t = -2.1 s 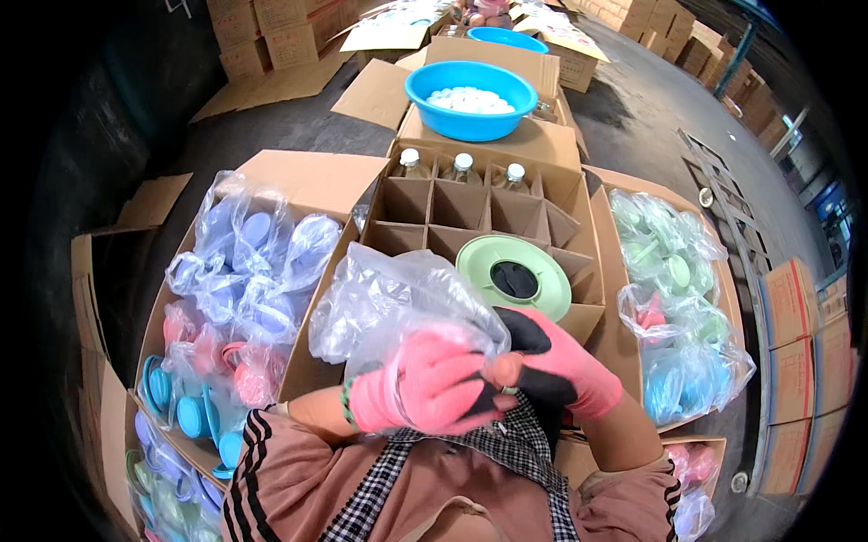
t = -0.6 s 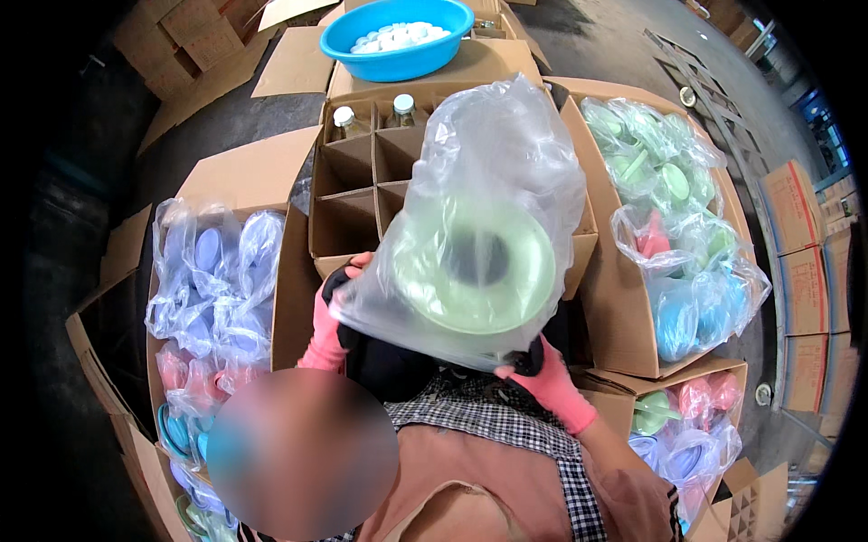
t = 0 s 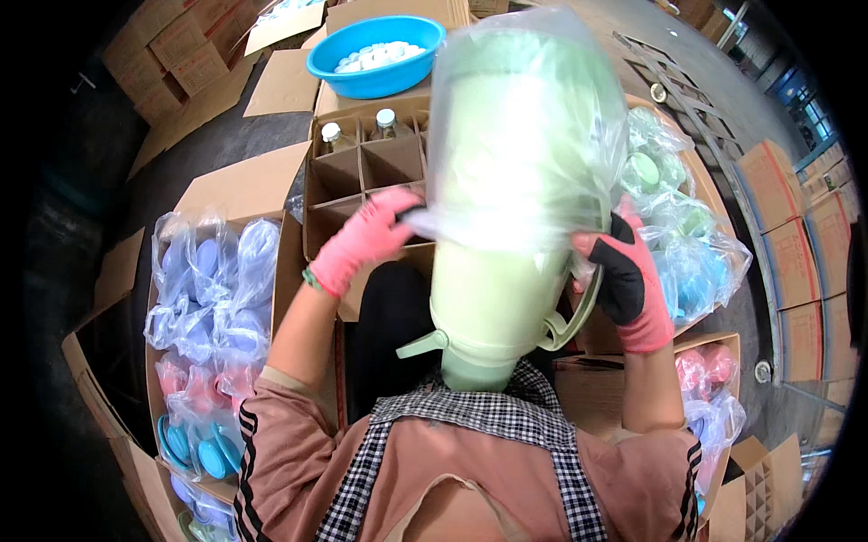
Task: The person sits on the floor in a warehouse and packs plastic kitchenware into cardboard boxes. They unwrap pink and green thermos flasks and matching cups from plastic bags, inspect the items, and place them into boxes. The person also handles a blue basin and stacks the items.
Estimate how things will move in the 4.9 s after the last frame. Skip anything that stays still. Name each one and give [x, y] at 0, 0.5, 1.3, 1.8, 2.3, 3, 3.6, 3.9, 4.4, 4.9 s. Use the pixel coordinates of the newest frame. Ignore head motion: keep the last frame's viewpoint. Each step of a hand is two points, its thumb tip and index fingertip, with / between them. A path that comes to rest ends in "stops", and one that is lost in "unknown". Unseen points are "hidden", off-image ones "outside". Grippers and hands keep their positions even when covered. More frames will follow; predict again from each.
green thermos flask: [513, 210] [514, 251] [508, 253] [474, 290] [443, 288] [457, 292] [472, 297] [488, 304] [485, 315] [492, 294]
clear plastic bag: [526, 135] [508, 207] [530, 251] [485, 320] [461, 321] [472, 325] [488, 330] [495, 336] [498, 345] [499, 326]
pink thermos flask: [692, 370] [692, 370] [692, 370] [692, 370] [692, 370] [692, 370] [692, 374] [686, 380] [724, 377] [751, 462]
clear plastic bag: hidden [685, 367] [685, 367] [685, 367] [685, 367] [685, 367] [686, 368] [680, 372] [725, 369] [749, 450]
left hand: [412, 225]/[423, 206] [428, 226]/[456, 242] [399, 297]/[403, 239] [357, 269]/[353, 242] [351, 213]/[345, 188] [388, 191]/[384, 173] [386, 197]/[391, 183] [389, 222]/[396, 208] [374, 246]/[386, 233] [395, 195]/[420, 179]
right hand: [581, 238]/[571, 230] [536, 294]/[576, 250] [515, 329]/[538, 308] [461, 372]/[471, 359] [674, 407]/[669, 408] [669, 396]/[680, 398] [671, 401]/[675, 399] [663, 398]/[665, 399] [739, 400]/[743, 394] [749, 531]/[741, 537]

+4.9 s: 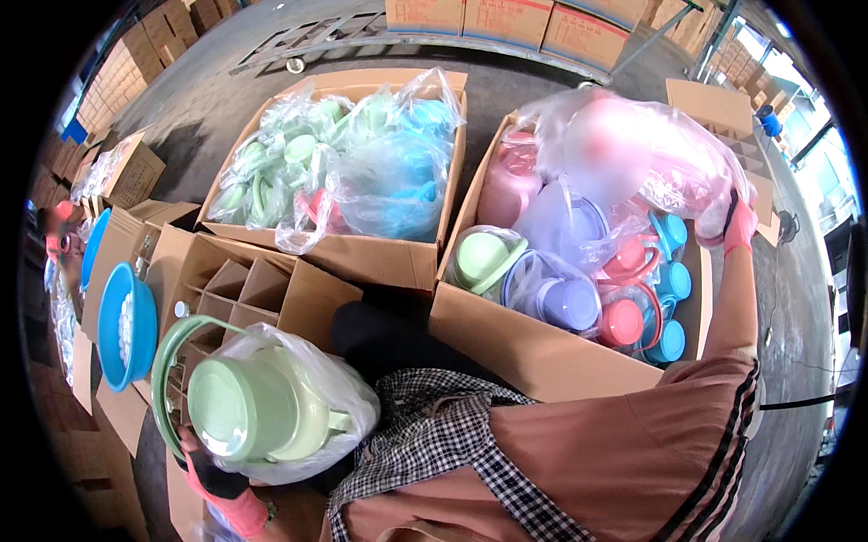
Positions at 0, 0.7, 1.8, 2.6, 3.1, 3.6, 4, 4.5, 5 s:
green thermos flask: [275, 404] [415, 97] [217, 177] [427, 92] [551, 79] [470, 130] [523, 153] [503, 201] [503, 201]
clear plastic bag: [319, 400] [418, 136] [254, 205] [439, 127] [564, 104] [495, 139] [541, 176] [500, 205] [500, 205]
pink thermos flask: [651, 156] [657, 184] [646, 194] [646, 194] [646, 194] [646, 194] [646, 194] [646, 194] [643, 181]
clear plastic bag: [637, 152] [657, 184] [647, 200] [647, 200] [647, 200] [647, 200] [647, 200] [647, 200] [643, 182]
right hand: [734, 182]/[736, 191] [690, 236]/[687, 243] [511, 220]/[507, 215] [514, 225]/[522, 209] [519, 184]/[520, 178] [543, 151]/[534, 156] [540, 169]/[530, 175] [521, 222]/[515, 220] [663, 246]/[695, 234]

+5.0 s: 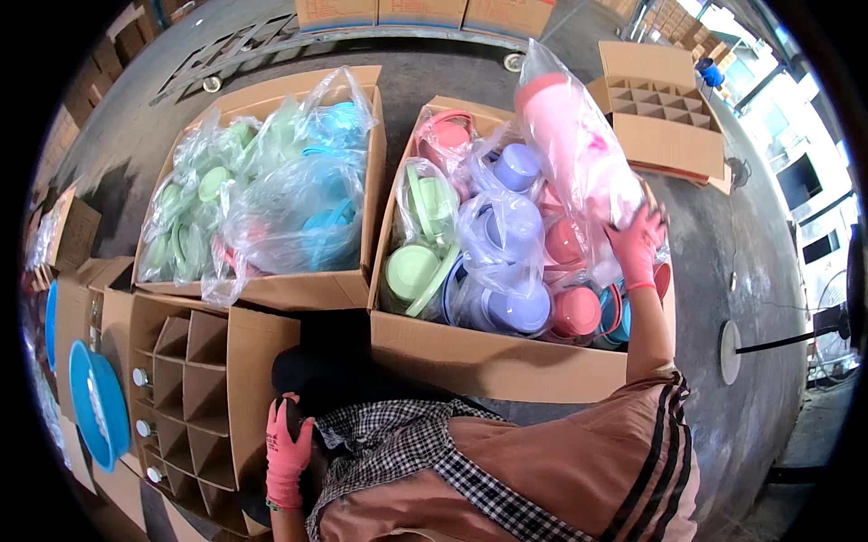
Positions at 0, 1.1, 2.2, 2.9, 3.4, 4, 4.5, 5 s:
pink thermos flask: [580, 156] [226, 363] [236, 435] [220, 428] [227, 414] [251, 431] [261, 406] [125, 383]
clear plastic bag: [580, 156] [168, 322] [171, 460] [250, 456] [257, 471] [259, 488] [260, 478] [221, 514]
coral pink thermos base cap: [544, 91] hidden hidden hidden hidden hidden hidden [49, 313]
left hand: [309, 421]/[294, 398] [270, 419]/[217, 359] [320, 493]/[286, 491] [216, 483]/[211, 460] [223, 477]/[210, 469] [285, 502]/[262, 497] [302, 493]/[285, 488] [281, 537]/[271, 537]

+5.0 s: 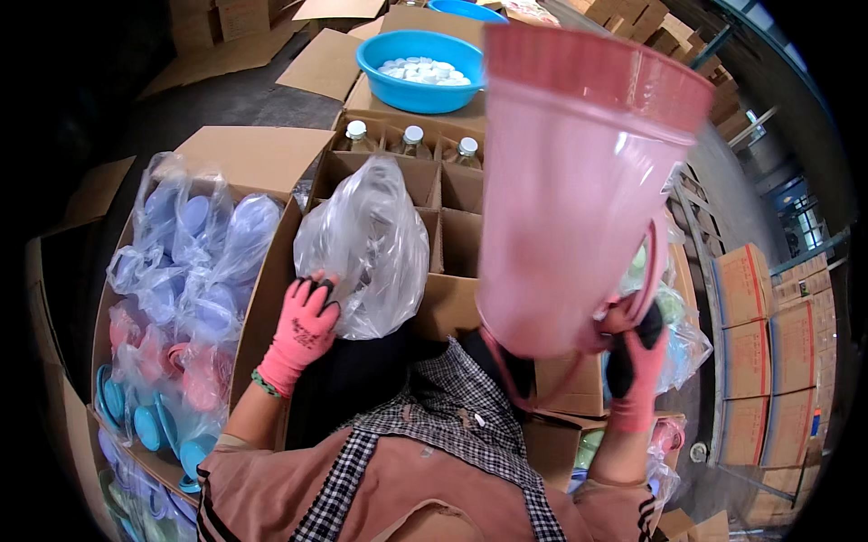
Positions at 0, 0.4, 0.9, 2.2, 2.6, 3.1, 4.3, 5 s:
pink thermos flask: [576, 203] [493, 277] [457, 316] [448, 332] [462, 322] [450, 305] stops
clear plastic bag: [362, 247] [367, 335] [402, 359] [393, 373] stops
coral pink thermos base cap: [597, 75] [525, 193] [480, 266] [474, 270] [498, 222] [467, 161] [397, 172] [397, 173]
left hand: [325, 319]/[327, 308] [422, 414]/[417, 400] [411, 336]/[412, 304] [455, 290]/[450, 246] [449, 292]/[480, 244] [453, 197]/[452, 177] [401, 190]/[395, 187] [398, 191]/[393, 185]
right hand: [601, 323]/[617, 299] [490, 361]/[502, 346] [432, 398]/[434, 394] [540, 274]/[529, 258] [581, 254]/[572, 214] [465, 208]/[502, 155] [442, 91]/[440, 113] [460, 162]/[475, 145]

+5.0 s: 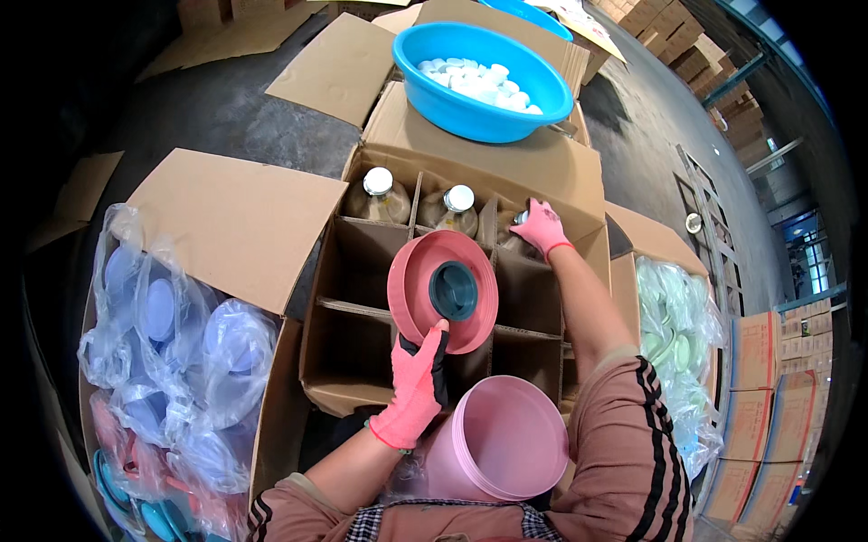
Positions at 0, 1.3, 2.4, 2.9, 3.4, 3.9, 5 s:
pink thermos flask: [495, 443] [495, 443] [495, 443] [480, 470] [483, 495] [472, 492] [483, 484]
coral pink thermos base cap: [443, 291] [284, 327] [421, 494] [548, 432] [552, 468] [535, 457] [523, 442]
silver glass thermos liner: [519, 230] [554, 336] [551, 499] hidden hidden hidden hidden
left hand: [444, 326]/[435, 306] [392, 297]/[395, 292] [465, 439]/[492, 427] [507, 442]/[528, 394] [492, 524]/[542, 449] [472, 510]/[509, 470] [481, 390]/[488, 370]
right hand: [510, 228]/[531, 204] [565, 447]/[611, 384] [538, 458]/[538, 422] [601, 407]/[574, 394] [560, 497]/[600, 446] [543, 495]/[571, 473] [567, 467]/[565, 436]

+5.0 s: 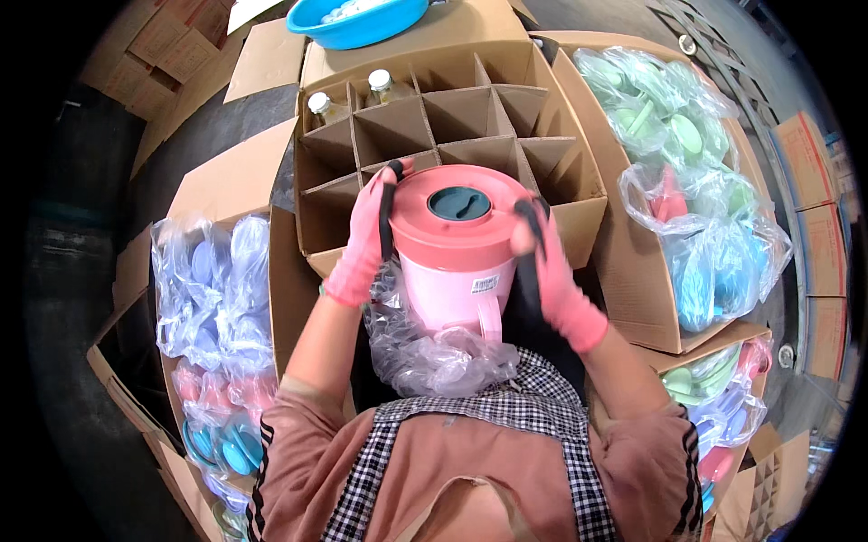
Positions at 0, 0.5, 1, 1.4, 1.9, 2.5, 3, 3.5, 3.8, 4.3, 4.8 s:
pink thermos flask: [457, 285] [466, 283] [461, 289] [476, 297] [468, 288] [466, 290] [480, 291] [472, 320] [471, 373] stops
clear plastic bag: [431, 358] [431, 358] [431, 358] [431, 358] [431, 358] [431, 358] [421, 342] [114, 209] [172, 244] [291, 218] [255, 126]
coral pink thermos base cap: [458, 213] [468, 214] [473, 226] [508, 253] [500, 255] [505, 246] [489, 230] [471, 240] [498, 242] stops
left hand: [386, 172]/[405, 165] [388, 192]/[394, 174] [415, 195]/[418, 166] [447, 192]/[487, 206] [454, 196]/[490, 203] [440, 188]/[471, 199] [426, 357]/[428, 335] [108, 281]/[87, 274] [173, 368]/[158, 322] [358, 343]/[326, 284] [196, 153]/[212, 117]
right hand: [520, 228]/[515, 201] [569, 162]/[551, 167] [527, 194]/[510, 182] [525, 266]/[512, 251] [512, 260]/[504, 253] [542, 241]/[550, 250] [491, 336]/[477, 350] [480, 366]/[470, 371] [560, 350]/[523, 331] [509, 223]/[485, 229] [511, 309]/[505, 289]

